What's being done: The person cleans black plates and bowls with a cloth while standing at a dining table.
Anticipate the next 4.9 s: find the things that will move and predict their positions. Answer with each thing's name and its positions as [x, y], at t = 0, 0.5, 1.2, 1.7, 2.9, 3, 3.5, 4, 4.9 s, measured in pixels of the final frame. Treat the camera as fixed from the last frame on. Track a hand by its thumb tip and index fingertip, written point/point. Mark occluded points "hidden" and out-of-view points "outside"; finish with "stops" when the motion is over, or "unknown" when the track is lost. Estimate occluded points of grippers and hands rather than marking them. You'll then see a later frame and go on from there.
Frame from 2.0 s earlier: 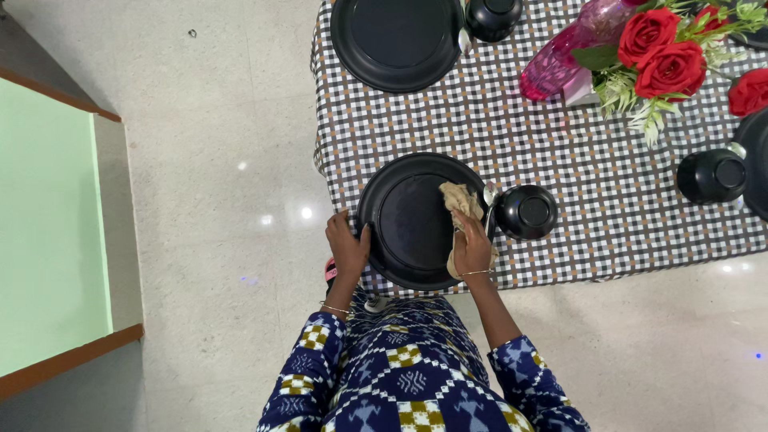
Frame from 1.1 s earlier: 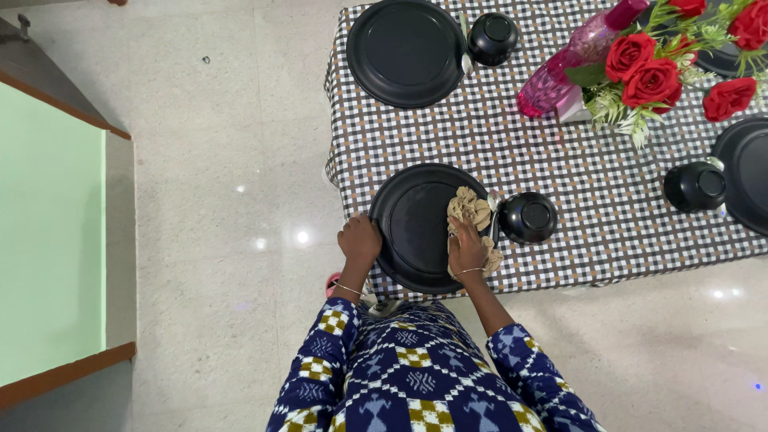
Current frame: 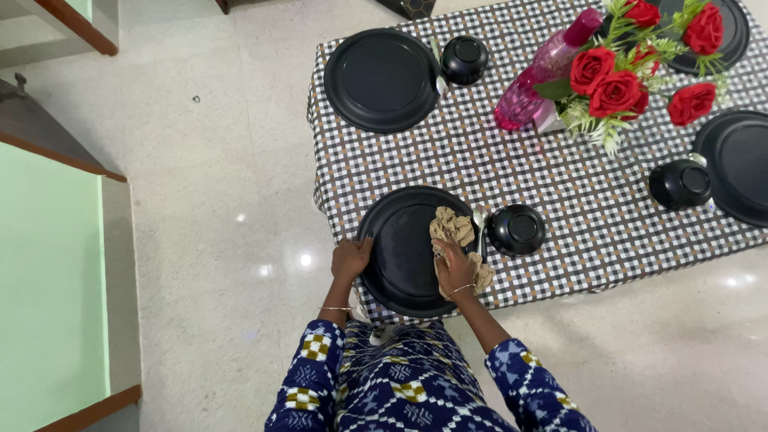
large black plate: [419, 251] [415, 248] [403, 251] [403, 242] [427, 248] [427, 251] [419, 255] [420, 251] [410, 252]
beige cloth: [456, 239] [457, 235] [442, 237] [464, 235] [447, 215] [442, 224] [430, 228] [438, 221] [453, 219]
left hand: [372, 236]/[367, 251] [364, 252]/[350, 249] [351, 254]/[352, 267] [353, 241]/[357, 242] [396, 276]/[404, 258] [396, 278]/[405, 262] [391, 275]/[400, 257] [394, 273]/[402, 256] [371, 276]/[376, 264]
right hand: [440, 257]/[435, 240] [441, 249]/[450, 227] [433, 253]/[444, 229] [474, 237]/[480, 217] [447, 227]/[433, 218] [434, 245]/[425, 235] [413, 256]/[416, 233] [418, 248]/[420, 229] [460, 209]/[463, 188]

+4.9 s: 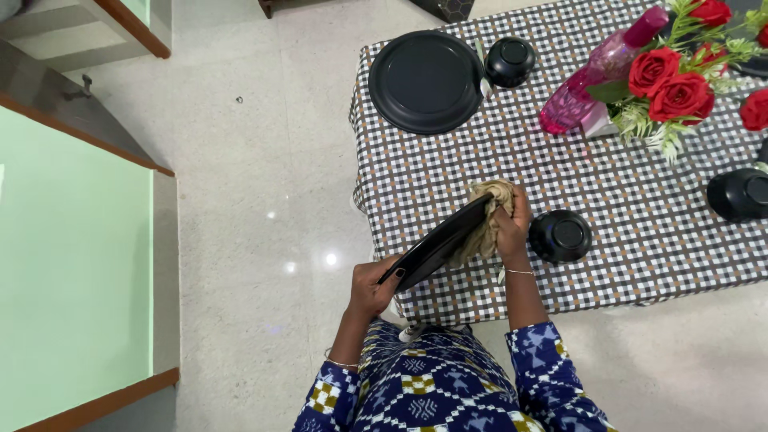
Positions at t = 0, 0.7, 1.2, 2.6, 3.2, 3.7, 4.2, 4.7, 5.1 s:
large black plate: [440, 246] [441, 249] [440, 251] [448, 246] [448, 253] [448, 242] [453, 256] [441, 256] [435, 240]
beige cloth: [486, 216] [476, 218] [480, 226] [504, 223] [483, 214] [499, 221] [481, 221] [472, 216] [489, 220]
left hand: [402, 265]/[407, 255] [424, 241]/[412, 252] [422, 246]/[412, 253] [397, 234]/[389, 251] [426, 246]/[410, 263] [398, 244]/[391, 259] [451, 244]/[424, 253] [420, 244]/[406, 259] [381, 232]/[379, 258]
right hand: [494, 205]/[498, 184] [458, 233]/[465, 210] [468, 229]/[472, 207] [507, 213]/[507, 205] [480, 236]/[480, 214] [499, 211]/[501, 198] [470, 235]/[456, 219] [457, 231]/[445, 213] [496, 199]/[497, 186]

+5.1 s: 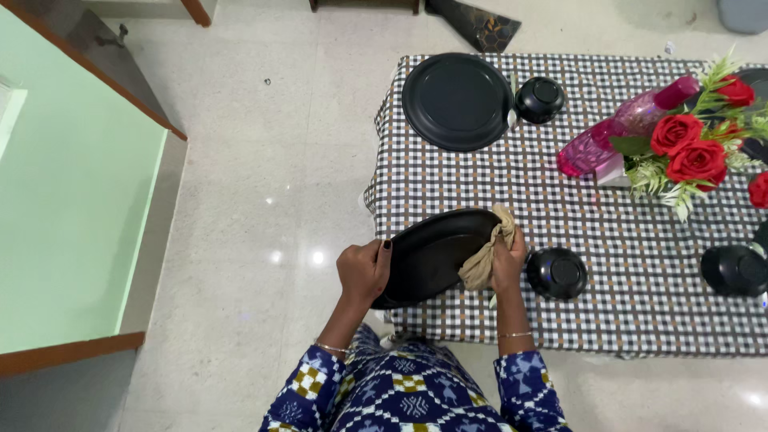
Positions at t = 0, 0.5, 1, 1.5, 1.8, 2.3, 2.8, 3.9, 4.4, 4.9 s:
large black plate: [437, 257] [452, 264] [445, 265] [430, 248] [425, 256] [431, 256] [426, 250] [426, 252] [428, 267] [443, 255]
beige cloth: [491, 248] [495, 234] [485, 226] [454, 248] [465, 214] [433, 226] [437, 267] [447, 236] [465, 276] [488, 241]
left hand: [388, 238]/[381, 263] [436, 257]/[416, 267] [431, 255]/[417, 261] [397, 236]/[391, 247] [390, 248]/[386, 259] [388, 242]/[388, 254] [378, 226]/[378, 243] [380, 248]/[379, 266] [377, 252]/[377, 270] [400, 248]/[391, 263]
right hand: [502, 230]/[505, 217] [489, 238]/[486, 220] [475, 240]/[479, 219] [435, 266]/[444, 243] [459, 221]/[464, 200] [422, 238]/[428, 216] [424, 286]/[426, 264] [445, 229]/[453, 209] [453, 281]/[466, 266] [486, 234]/[506, 214]

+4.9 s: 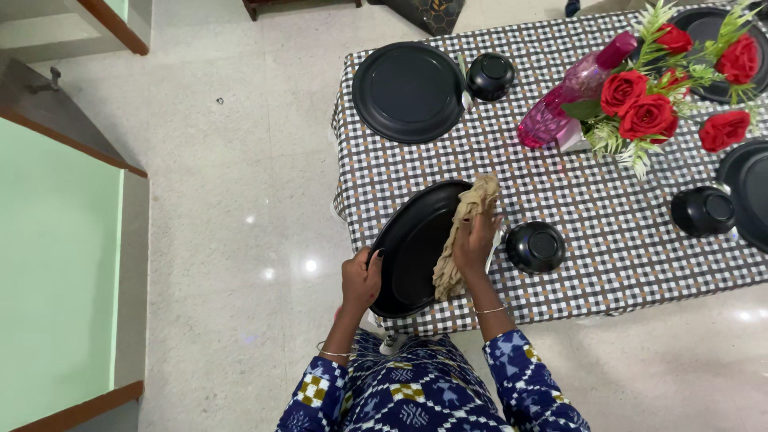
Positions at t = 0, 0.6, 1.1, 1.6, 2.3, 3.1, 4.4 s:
large black plate: [425, 248] [426, 238] [411, 241] [424, 233] [443, 246] [445, 251] [425, 266]
beige cloth: [467, 226] [522, 242] [448, 297] [462, 234] [476, 196] [500, 179] [484, 227]
left hand: [380, 250]/[375, 266] [344, 226]/[342, 217] [348, 238]/[361, 229] [364, 259]/[361, 228] [397, 279]/[408, 259] [398, 287]/[407, 258] [380, 301]/[388, 271]
right hand: [463, 220]/[480, 196] [503, 242]/[513, 225] [454, 311]/[445, 301] [455, 249]/[473, 214] [447, 210]/[480, 180] [473, 205]/[491, 181] [481, 210]/[505, 187]

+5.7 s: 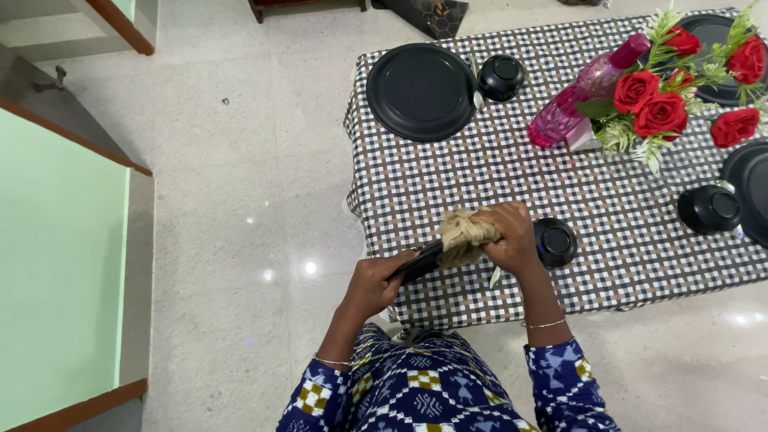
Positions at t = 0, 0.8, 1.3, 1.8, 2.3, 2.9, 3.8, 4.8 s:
large black plate: [439, 256] [429, 254] [443, 258] [443, 258] [436, 251] [446, 258] [440, 252] [428, 237]
beige cloth: [464, 235] [464, 253] [445, 240] [454, 236] [476, 235] [454, 234] [448, 219] [422, 237]
left hand: [401, 272]/[415, 252] [380, 268]/[391, 248] [414, 263]/[419, 247] [416, 264]/[423, 249] [398, 259]/[401, 249] [414, 267]/[418, 248] [410, 254]/[412, 245] [392, 244]/[389, 243]
right hand: [478, 236]/[475, 217] [478, 236]/[479, 221] [470, 239]/[460, 226] [460, 245]/[463, 230] [483, 220]/[488, 211] [476, 230]/[473, 214] [471, 208]/[461, 185] [401, 266]/[395, 245]

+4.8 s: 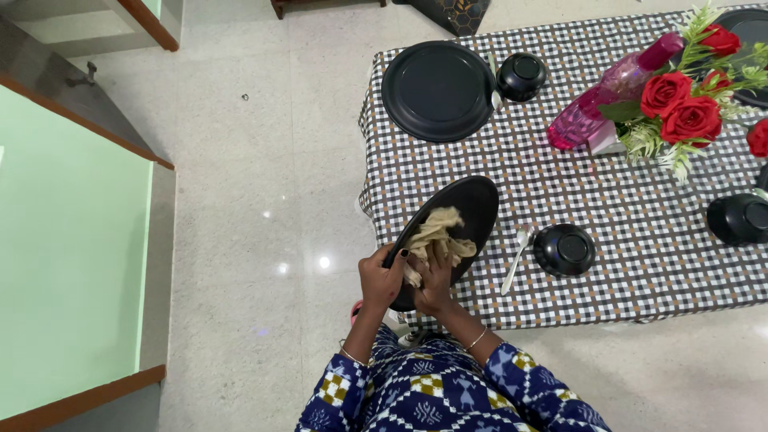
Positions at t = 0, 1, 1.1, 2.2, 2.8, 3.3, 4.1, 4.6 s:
large black plate: [442, 242] [445, 235] [442, 235] [432, 220] [452, 232] [456, 242] [467, 240] [465, 233]
beige cloth: [436, 241] [445, 234] [468, 214] [429, 275] [477, 224] [439, 247] [494, 195] [435, 257]
left hand: [405, 248]/[402, 246] [413, 254]/[406, 250] [410, 254]/[403, 251] [367, 247]/[375, 268] [388, 256]/[399, 261] [382, 250]/[391, 275] [399, 257]/[401, 279] [392, 253]/[402, 268]
right hand: [413, 270]/[408, 249] [420, 256]/[429, 229] [439, 237]/[453, 210] [425, 292]/[430, 260] [462, 247]/[484, 220] [435, 298]/[431, 256] [477, 212]/[483, 186] [435, 289]/[430, 272]

